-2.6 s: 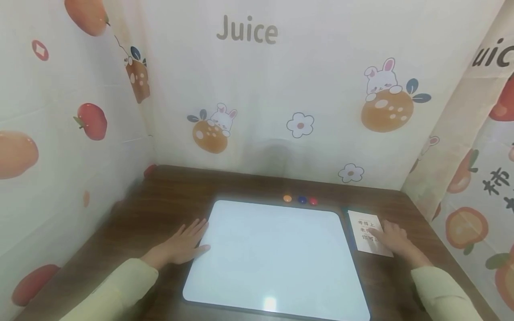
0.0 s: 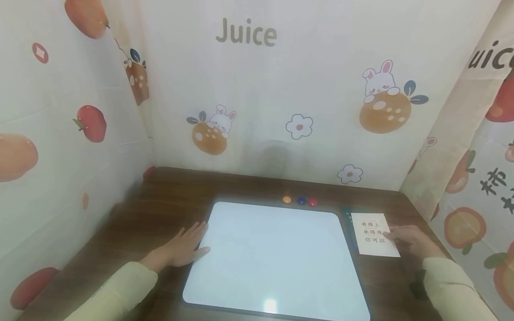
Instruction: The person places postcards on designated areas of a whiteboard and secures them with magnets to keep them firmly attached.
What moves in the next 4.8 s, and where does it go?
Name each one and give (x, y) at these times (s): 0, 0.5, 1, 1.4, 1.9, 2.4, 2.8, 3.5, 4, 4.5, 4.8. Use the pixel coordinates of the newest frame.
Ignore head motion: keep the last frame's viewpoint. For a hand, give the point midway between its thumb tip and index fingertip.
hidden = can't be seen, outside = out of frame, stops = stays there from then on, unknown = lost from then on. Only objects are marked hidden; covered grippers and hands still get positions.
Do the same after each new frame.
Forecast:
cream postcard with red characters: hidden hidden (367, 237) (360, 241) (349, 244) (340, 245) (334, 247) (332, 248) stops

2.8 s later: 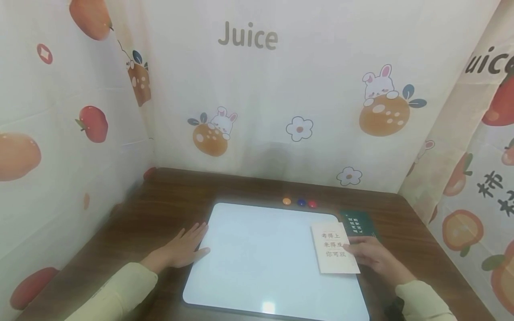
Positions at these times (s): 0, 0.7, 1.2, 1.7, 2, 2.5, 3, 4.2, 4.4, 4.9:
right hand: (346, 246) (346, 248) (346, 249) (345, 250) (344, 251) (343, 250) (344, 249) (343, 229) (341, 226) (336, 216)

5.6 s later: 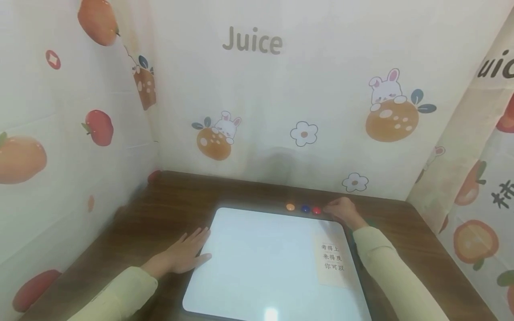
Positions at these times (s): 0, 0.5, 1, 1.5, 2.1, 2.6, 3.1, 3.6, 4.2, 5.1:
red round magnet: (316, 210) (316, 210) (316, 210) (316, 210) (317, 211) (325, 214) (325, 222) (325, 227) (326, 231) (326, 234)
right hand: (328, 211) (324, 209) (320, 212) (318, 212) (320, 212) (326, 215) (325, 223) (325, 229) (327, 232) (328, 235)

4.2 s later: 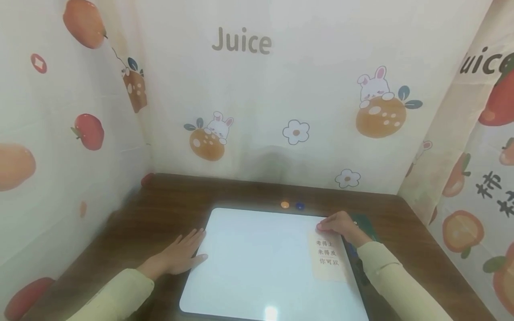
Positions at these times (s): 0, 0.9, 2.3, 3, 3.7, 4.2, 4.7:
dark green postcard: (365, 226) (365, 226) (365, 226) (360, 237) (361, 237) (363, 237) (368, 237)
right hand: (321, 228) (322, 231) (352, 227) (367, 227) (371, 236) (380, 237) (384, 236)

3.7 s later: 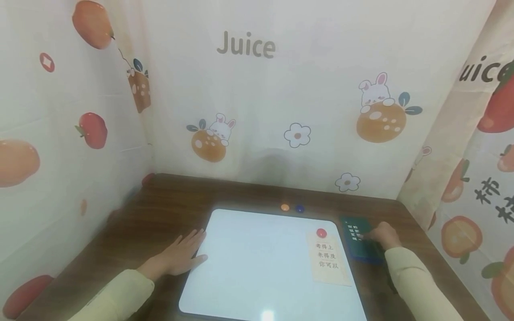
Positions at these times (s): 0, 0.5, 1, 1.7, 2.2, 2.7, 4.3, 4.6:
dark green postcard: (361, 238) (364, 238) (369, 239) (370, 241) (365, 242) (354, 241) (314, 239) (308, 241)
right hand: (371, 239) (380, 241) (384, 240) (385, 240) (379, 240) (368, 239) (328, 240) unknown

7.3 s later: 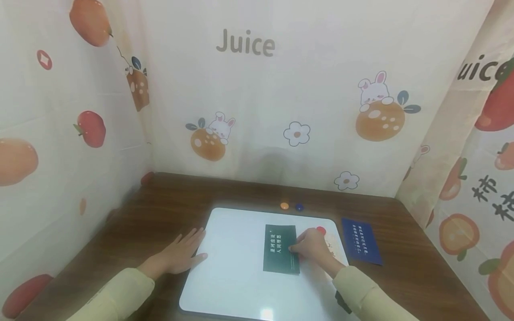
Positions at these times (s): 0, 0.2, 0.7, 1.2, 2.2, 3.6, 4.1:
right hand: (295, 250) (295, 249) (295, 247) (302, 233) (306, 205) (302, 210) (300, 209)

